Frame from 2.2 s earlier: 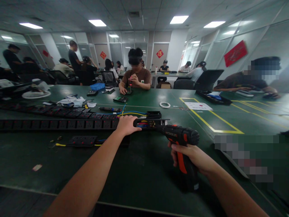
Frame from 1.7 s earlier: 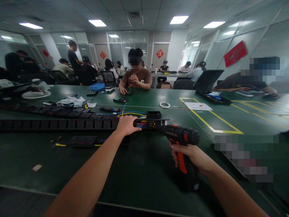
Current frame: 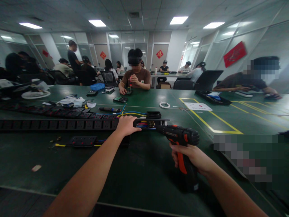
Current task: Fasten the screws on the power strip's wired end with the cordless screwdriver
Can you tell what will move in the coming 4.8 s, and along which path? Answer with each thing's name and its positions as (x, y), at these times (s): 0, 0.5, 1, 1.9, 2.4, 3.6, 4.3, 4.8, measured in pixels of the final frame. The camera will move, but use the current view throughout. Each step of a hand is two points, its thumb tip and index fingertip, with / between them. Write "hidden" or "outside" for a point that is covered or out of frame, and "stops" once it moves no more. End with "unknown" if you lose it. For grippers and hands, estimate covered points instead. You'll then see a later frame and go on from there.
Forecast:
right hand: (171, 146)/(173, 152) (171, 146)/(169, 147) (170, 146)/(172, 152) (171, 146)/(174, 154) (171, 145)/(169, 146) (171, 147)/(171, 148) (171, 147)/(172, 149) (171, 147)/(170, 147)

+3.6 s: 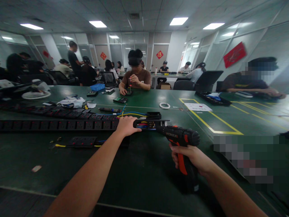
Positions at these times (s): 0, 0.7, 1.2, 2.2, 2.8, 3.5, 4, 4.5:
right hand: (171, 148)/(171, 149) (171, 148)/(171, 149) (171, 147)/(170, 148) (172, 149)/(166, 143) (170, 147)/(165, 144) (170, 148)/(171, 149) stops

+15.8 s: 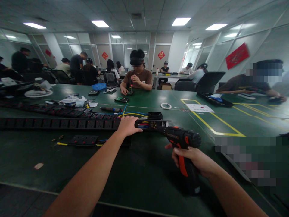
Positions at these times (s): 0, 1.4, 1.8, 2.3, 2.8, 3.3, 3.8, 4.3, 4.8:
right hand: (173, 149)/(168, 148) (173, 150)/(173, 150) stops

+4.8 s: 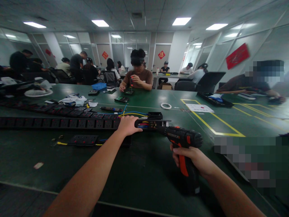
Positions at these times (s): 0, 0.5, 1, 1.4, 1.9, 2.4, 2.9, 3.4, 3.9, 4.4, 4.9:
right hand: (173, 150)/(172, 150) (173, 149)/(171, 149) (172, 149)/(172, 150) (172, 148)/(174, 153) (173, 149)/(173, 151) (173, 149)/(173, 153) (172, 148)/(171, 150) (173, 146)/(167, 144) (173, 147)/(166, 142) (172, 147)/(172, 152) (172, 148)/(174, 155)

